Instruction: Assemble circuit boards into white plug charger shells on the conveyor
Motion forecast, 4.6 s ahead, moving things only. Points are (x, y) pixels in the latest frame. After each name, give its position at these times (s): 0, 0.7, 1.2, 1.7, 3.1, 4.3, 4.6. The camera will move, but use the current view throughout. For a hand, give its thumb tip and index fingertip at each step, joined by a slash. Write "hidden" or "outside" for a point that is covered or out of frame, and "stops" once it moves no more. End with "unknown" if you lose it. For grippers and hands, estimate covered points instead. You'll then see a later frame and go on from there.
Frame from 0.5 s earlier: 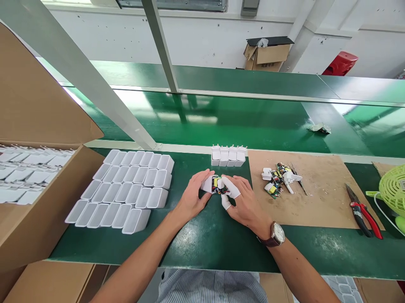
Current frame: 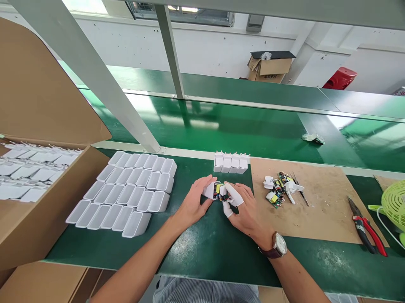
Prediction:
white charger shell: (209, 190) (209, 190) (216, 195) (214, 193) (215, 193) (222, 194) (222, 197)
left hand: (212, 197)/(213, 177) (213, 197)/(214, 178) (218, 204)/(220, 185) (209, 193)/(206, 171) (207, 190)/(203, 173) (222, 207)/(216, 185) (221, 207)/(216, 186)
right hand: (230, 201)/(224, 183) (230, 200)/(224, 183) (224, 203)/(226, 184) (219, 203)/(211, 193) (222, 202)/(214, 192) (225, 193)/(215, 193) (223, 195)/(215, 194)

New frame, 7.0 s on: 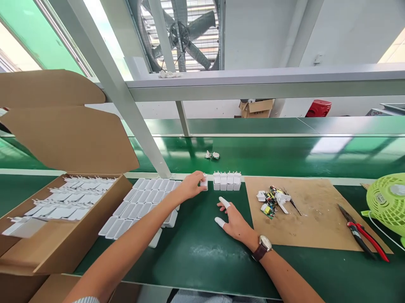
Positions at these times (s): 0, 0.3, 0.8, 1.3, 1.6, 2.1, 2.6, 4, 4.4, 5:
circuit board with plug cap: (212, 156) (212, 156) (205, 150) (193, 149) (210, 217) (217, 210) (218, 209) (217, 194) (212, 189) (213, 185)
white charger shell: (171, 218) (171, 218) (171, 218) (171, 218) (171, 218) (171, 218) (149, 239) (216, 205) (213, 205) (213, 204)
left hand: (206, 189)/(204, 185) (212, 186)/(208, 183) (203, 162)/(209, 153) (198, 159)/(201, 149) (223, 220)/(222, 198) (169, 227)/(169, 220) (152, 247)/(149, 221) (220, 218)/(215, 195) (215, 212)/(218, 194) (219, 213)/(216, 192)
right hand: (219, 219)/(218, 198) (219, 219)/(216, 200) (217, 221)/(214, 208) unknown

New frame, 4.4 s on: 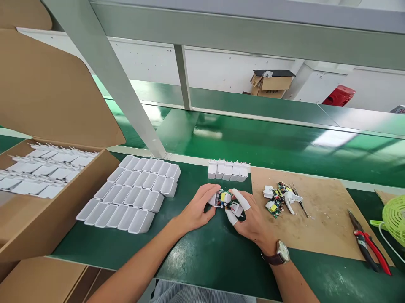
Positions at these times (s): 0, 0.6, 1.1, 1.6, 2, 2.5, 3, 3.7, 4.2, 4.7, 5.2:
left hand: (215, 206)/(221, 187) (219, 207)/(218, 185) (220, 208)/(219, 186) (220, 207)/(219, 185) (222, 210)/(223, 189) (214, 200)/(218, 183) (217, 210)/(209, 179) (217, 206)/(207, 178) (216, 206)/(209, 179) (215, 205)/(210, 181) (214, 205)/(213, 188)
right hand: (233, 209)/(231, 189) (232, 210)/(229, 189) (231, 209)/(231, 188) (232, 209)/(230, 188) (228, 212)/(228, 191) (224, 212)/(216, 200) (225, 209)/(216, 201) (225, 208)/(219, 195) (224, 208)/(216, 199) stops

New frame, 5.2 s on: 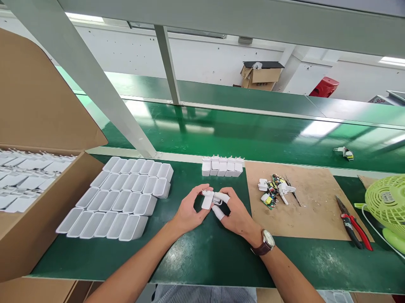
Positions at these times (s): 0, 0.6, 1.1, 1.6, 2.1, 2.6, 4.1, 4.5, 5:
white charger shell: (213, 200) (212, 200) (212, 200) (213, 201) (214, 203) (217, 200) (213, 206) (212, 204) (188, 173)
left hand: (210, 204)/(208, 186) (209, 204)/(207, 189) (209, 204)/(204, 182) (219, 216)/(210, 187) (219, 218)/(210, 188) (216, 217)/(211, 190) (217, 220)/(219, 209) (211, 217)/(218, 210) (191, 176)/(189, 172)
right hand: (217, 206)/(214, 197) (219, 206)/(213, 193) (222, 208)/(213, 198) (221, 199)/(215, 194) (219, 199)/(210, 197) (224, 204)/(225, 195) (212, 215)/(216, 187) (210, 215)/(215, 186) (215, 213)/(214, 191)

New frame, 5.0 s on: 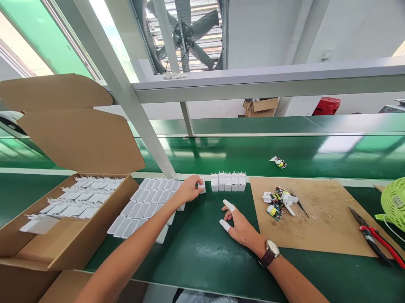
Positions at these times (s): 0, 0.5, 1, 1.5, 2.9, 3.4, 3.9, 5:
white charger shell: (215, 183) (215, 183) (215, 194) (217, 211) (45, 236) hidden hidden hidden
white charger shell: (201, 186) (215, 180) (211, 192) (213, 207) (31, 235) hidden hidden hidden
circuit board with plug cap: (278, 162) (278, 162) (278, 162) (278, 162) (278, 162) (278, 162) (278, 162) (215, 147)
assembled white plug charger: (221, 183) (221, 183) (220, 195) (222, 214) (55, 238) hidden hidden hidden
left hand: (203, 189)/(202, 185) (218, 192)/(219, 172) (215, 203)/(220, 188) (222, 230)/(213, 187) (50, 229)/(39, 228) unknown
right hand: (224, 221)/(222, 201) (225, 222)/(221, 204) (230, 213)/(229, 196) (228, 221)/(224, 200) unknown

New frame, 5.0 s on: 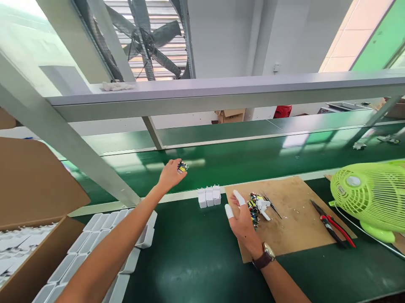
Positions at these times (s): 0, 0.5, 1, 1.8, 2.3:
circuit board with plug cap: (182, 167) (251, 233) (243, 239) stops
row of three white chargers: (209, 197) (209, 197) (209, 198) (191, 235) (190, 236)
left hand: (187, 172)/(183, 161) (246, 243)/(254, 227) (208, 209)/(193, 190) (199, 257)/(174, 213) (196, 257)/(182, 209)
right hand: (230, 206)/(234, 192) (251, 193)/(252, 184) (220, 204)/(216, 189) (211, 213)/(205, 204) (210, 214)/(201, 207)

